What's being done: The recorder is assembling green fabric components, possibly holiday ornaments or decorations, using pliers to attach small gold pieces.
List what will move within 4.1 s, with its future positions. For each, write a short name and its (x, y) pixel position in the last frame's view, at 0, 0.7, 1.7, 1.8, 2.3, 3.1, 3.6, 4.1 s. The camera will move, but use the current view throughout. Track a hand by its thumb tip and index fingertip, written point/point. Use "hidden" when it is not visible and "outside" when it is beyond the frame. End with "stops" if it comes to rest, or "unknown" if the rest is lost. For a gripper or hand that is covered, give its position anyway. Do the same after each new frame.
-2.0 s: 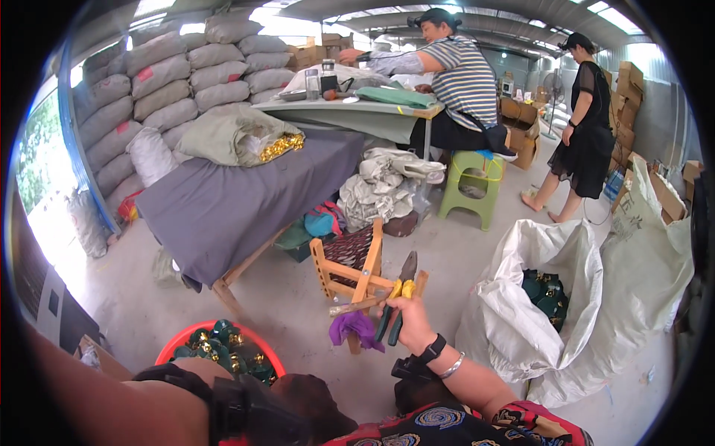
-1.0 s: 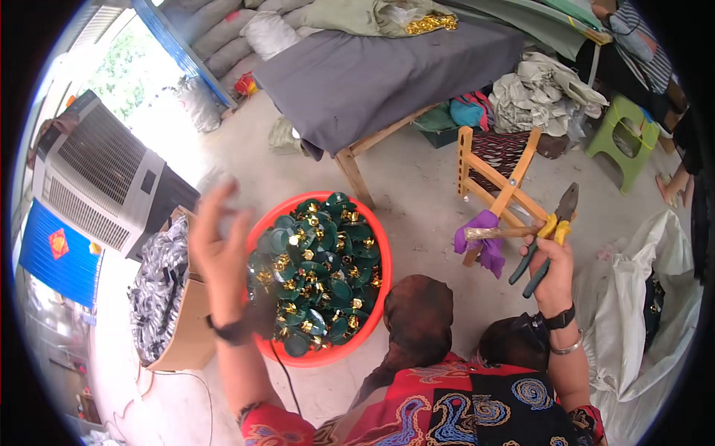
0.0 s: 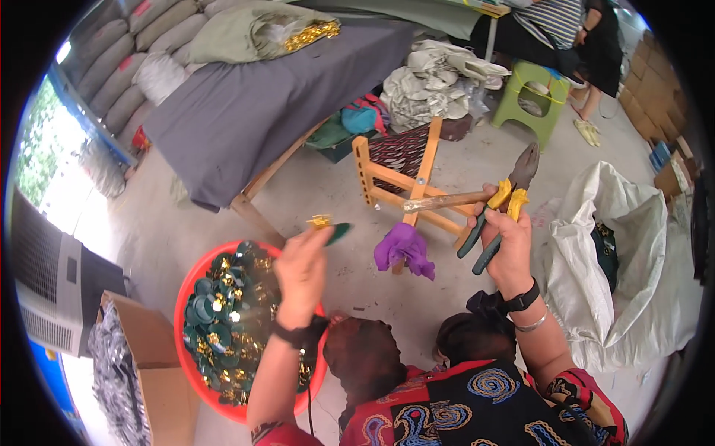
yellow-handled pliers: (508, 198) (411, 239) (429, 209) (394, 239) (617, 198) hidden hidden (463, 226)
wooden stick: (447, 201) (411, 214) (398, 218) (403, 216) (595, 186) hidden hidden (412, 250)
green disc with gold cap: (330, 230) (397, 227) (400, 246) (399, 244) (397, 237) (570, 253) hidden hidden
left hand: (319, 248)/(328, 229) (393, 260)/(405, 247) (399, 240)/(397, 232) (400, 243)/(399, 235) (398, 240)/(399, 224) (587, 228)/(571, 229) (530, 220)/(521, 192) (212, 341)/(196, 338)
right hand: (492, 211)/(494, 185) (426, 250)/(414, 225) (437, 229)/(429, 195) (409, 250)/(398, 222) (606, 220)/(618, 194) (421, 234)/(426, 220) (456, 235)/(464, 211) (449, 243)/(446, 224)

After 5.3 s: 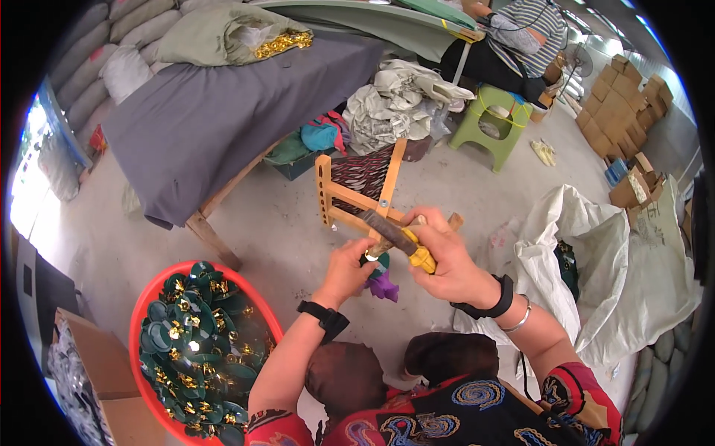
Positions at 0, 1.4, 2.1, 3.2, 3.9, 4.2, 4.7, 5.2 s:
yellow-handled pliers: (409, 245) (403, 257) (396, 264) (493, 211) (398, 248) (464, 253) (430, 263) (430, 235)
wooden stick: (393, 237) (389, 243) (388, 246) (389, 239) (390, 242) (422, 260) hidden hidden
green disc with gold cap: (377, 260) (374, 271) (378, 271) (379, 264) (373, 269) (366, 260) (528, 235) hidden
left hand: (375, 265)/(375, 246) (376, 266)/(376, 252) (380, 263)/(380, 251) (382, 257)/(380, 243) (376, 263)/(377, 249) (362, 259)/(364, 245) (538, 224)/(533, 217) (561, 265)/(557, 227)
right hand: (415, 267)/(405, 239) (407, 282)/(402, 248) (390, 287)/(386, 253) (471, 231)/(481, 195) (394, 270)/(393, 240) (438, 269)/(444, 249) (415, 270)/(415, 254) (418, 277)/(418, 257)

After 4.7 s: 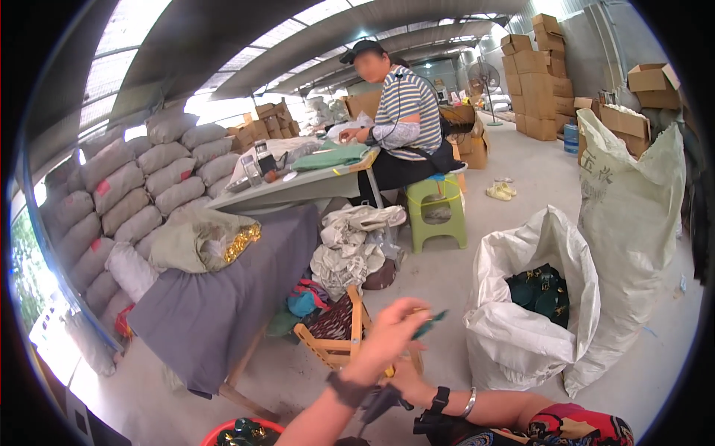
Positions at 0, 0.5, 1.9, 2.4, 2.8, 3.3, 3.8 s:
yellow-handled pliers: (389, 372) (374, 355) (362, 380) (369, 375) (342, 403) (349, 395) (359, 382)
left hand: (428, 313)/(431, 307) (479, 325)/(469, 294) outside/(340, 437) stops
right hand: (377, 382)/(375, 371) (376, 387)/(373, 373) (364, 398)/(363, 384) (364, 393)/(360, 384) (353, 416)/(344, 400) (355, 410)/(348, 395) (360, 403)/(358, 396)

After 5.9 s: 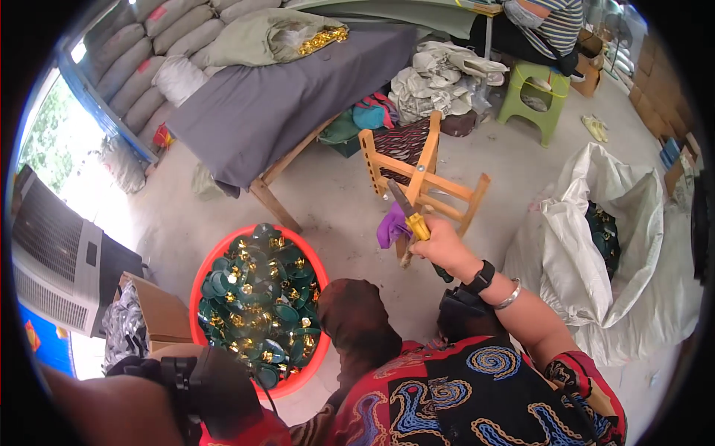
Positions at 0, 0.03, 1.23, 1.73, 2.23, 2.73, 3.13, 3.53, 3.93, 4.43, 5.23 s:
yellow-handled pliers: (416, 224) (413, 224) (410, 242) (406, 234) (414, 239) (409, 243) (432, 234) (426, 234) (457, 211) (457, 174) (418, 206)
wooden stick: (413, 240) (409, 240) (406, 267) (408, 264) (411, 261) (412, 260) (413, 258) (407, 259) (425, 233) (417, 180) (415, 195)
left hand: (131, 361)/(45, 180) (120, 364)/(36, 184) (381, 306)/(378, 290) (368, 293)/(366, 281) (377, 296)/(377, 284) (376, 301)/(375, 285) (268, 271)/(254, 261) (246, 280)/(239, 283) (244, 285)/(239, 286) (398, 224)/(399, 199) (412, 220)/(412, 212)
right hand: (410, 250)/(411, 238) (411, 249)/(411, 237) (407, 267)/(404, 251) (401, 258)/(394, 239) (412, 261)/(410, 242) (407, 263)/(406, 238) (426, 259)/(420, 240) (420, 256)/(418, 241) (444, 235)/(441, 215) (441, 201)/(441, 159) (427, 221)/(406, 189)

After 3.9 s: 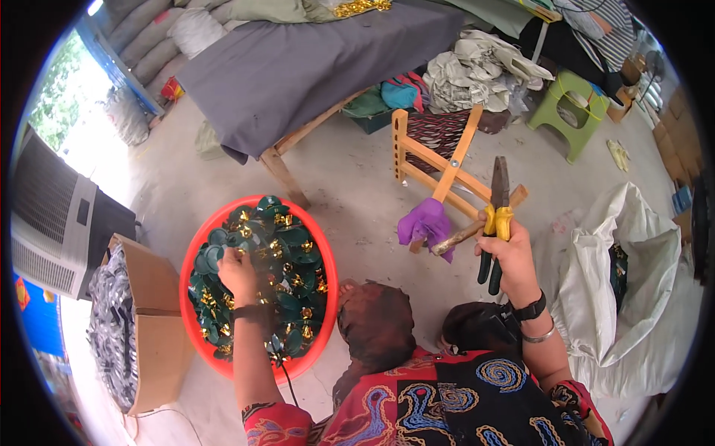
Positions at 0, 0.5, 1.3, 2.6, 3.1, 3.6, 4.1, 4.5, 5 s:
yellow-handled pliers: (498, 220) (514, 183) (463, 207) (530, 214) (498, 202) (475, 211) (524, 192) (481, 193) (438, 199)
wooden stick: (460, 235) (468, 179) (455, 191) hidden (447, 208) (431, 225) (469, 187) (450, 188) (454, 184)
green disc with gold cap: hidden (432, 211) (442, 220) (620, 209) hidden hidden hidden hidden hidden
green disc with gold cap: hidden hidden hidden hidden hidden hidden (313, 202) (429, 212) (434, 224)
left hand: (245, 255)/(239, 256) (426, 216)/(434, 190) (443, 215)/(443, 206) (621, 194)/(612, 175) (293, 239)/(287, 228) (261, 267)/(251, 260) (315, 209)/(311, 197) (427, 215)/(425, 200) (435, 215)/(440, 200)
right hand: (482, 242)/(480, 219) (491, 208)/(500, 162) (469, 224)/(455, 186) (507, 211)/(512, 201) (484, 218)/(487, 199) (457, 233)/(459, 215) (502, 208)/(507, 186) (488, 209)/(482, 173) (460, 212)/(449, 182)

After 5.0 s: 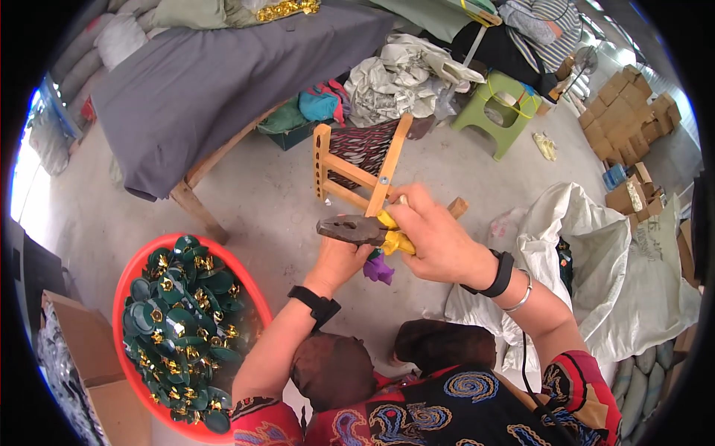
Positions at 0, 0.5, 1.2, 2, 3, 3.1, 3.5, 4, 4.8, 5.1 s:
yellow-handled pliers: (380, 233) (430, 207) (490, 207) (453, 232) (469, 222) (446, 225) (389, 241) (435, 216) (465, 227) hidden
wooden stick: (393, 210) (387, 212) (452, 207) (405, 252) (410, 218) (402, 224) (398, 217) (384, 217) hidden hidden
green disc with gold cap: (372, 253) (376, 240) (355, 220) hidden hidden hidden hidden hidden hidden hidden
green disc with gold cap: hidden hidden hidden hidden (369, 241) (371, 243) (374, 252) (372, 241) (564, 229) hidden
left hand: (371, 242)/(376, 226) (375, 236)/(376, 220) (368, 227)/(362, 209) (209, 265)/(190, 249) (364, 246)/(366, 235) (368, 247)/(368, 238) (376, 244)/(376, 232) (375, 240)/(373, 228) (570, 206)/(551, 202) (523, 227)/(517, 183)
right hand: (406, 244)/(393, 214) (464, 219)/(455, 191) (459, 227)/(469, 204) (436, 252)/(434, 231) (446, 248)/(448, 198) (436, 251)/(432, 210) (406, 256)/(392, 228) (459, 234)/(450, 209) (450, 227)/(451, 214) (437, 252)/(437, 229)

